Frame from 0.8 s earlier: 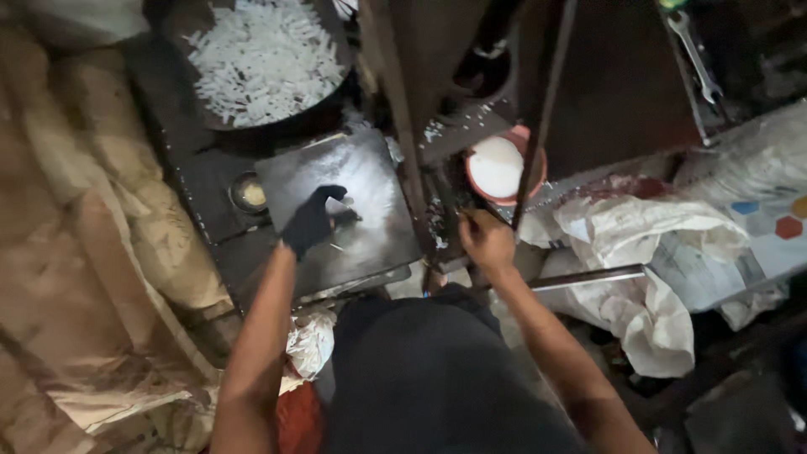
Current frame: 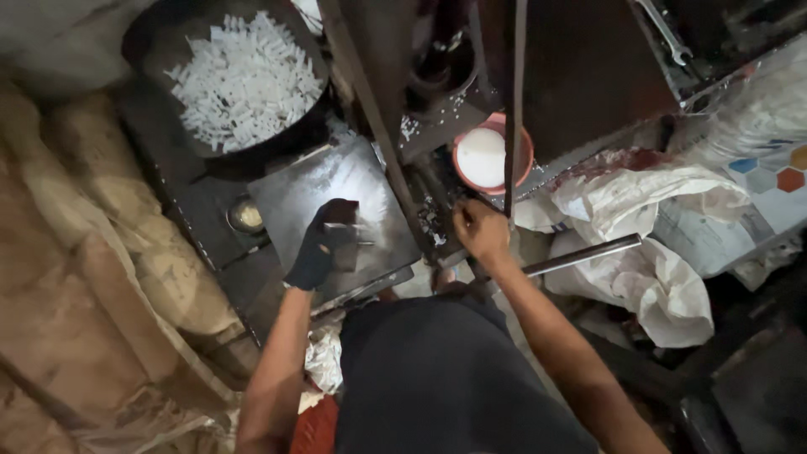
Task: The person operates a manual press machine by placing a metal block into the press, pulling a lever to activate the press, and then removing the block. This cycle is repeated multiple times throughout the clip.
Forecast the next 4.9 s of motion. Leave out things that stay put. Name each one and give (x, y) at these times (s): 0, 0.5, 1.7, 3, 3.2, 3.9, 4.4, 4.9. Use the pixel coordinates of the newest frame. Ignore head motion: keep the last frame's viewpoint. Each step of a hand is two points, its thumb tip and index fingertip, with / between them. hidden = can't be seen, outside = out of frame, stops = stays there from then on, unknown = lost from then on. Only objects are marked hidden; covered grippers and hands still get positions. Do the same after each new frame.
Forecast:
metal mold block: (344, 233) (372, 228) (336, 237) (341, 239) (340, 236) (332, 230) (318, 251) (323, 253)
left hand: (346, 231)/(344, 209) (382, 249)/(370, 205) (310, 216)/(301, 218) (315, 218)/(306, 232) (314, 218)/(304, 233) (308, 224)/(306, 231) (339, 276)/(283, 255) (332, 267)/(312, 260)
right hand: (457, 209)/(460, 205) (458, 213)/(460, 205) (353, 233)/(354, 240) (359, 250)/(356, 249) (356, 248)/(358, 246) (370, 265)/(373, 256) (329, 237)/(298, 219) (317, 247)/(304, 243)

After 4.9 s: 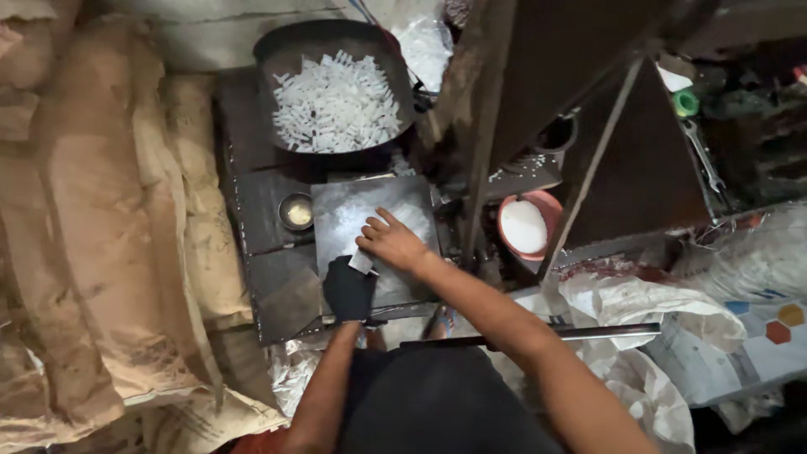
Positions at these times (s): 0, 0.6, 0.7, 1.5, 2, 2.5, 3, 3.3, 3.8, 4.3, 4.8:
metal mold block: (363, 259) (366, 252) (366, 252) (374, 257) (377, 239) (417, 201) (429, 188) (429, 188) (432, 194) (435, 200) hidden
long steel crossbar handle: (542, 335) (542, 335) (542, 335) (542, 335) (542, 335) (542, 335) (542, 335) (542, 335) (542, 335) (542, 335) (509, 337)
left hand: (369, 273)/(353, 261) (443, 215)/(432, 195) (442, 207)/(432, 197) (357, 280)/(344, 267) (385, 259)/(359, 233) (417, 225)/(405, 192) (432, 206)/(426, 177) (437, 202)/(427, 177) (431, 204)/(432, 199) (417, 230)/(418, 229) (407, 319)/(417, 313)
right hand: (369, 246)/(359, 239) (504, 251)/(508, 247) (502, 251)/(506, 247) (393, 260)/(414, 234) (415, 266)/(411, 259) (499, 251)/(501, 249) (500, 253)/(503, 251) (497, 253)/(500, 252) (495, 260)/(497, 259) (525, 296)/(530, 291) (517, 309)/(492, 312)

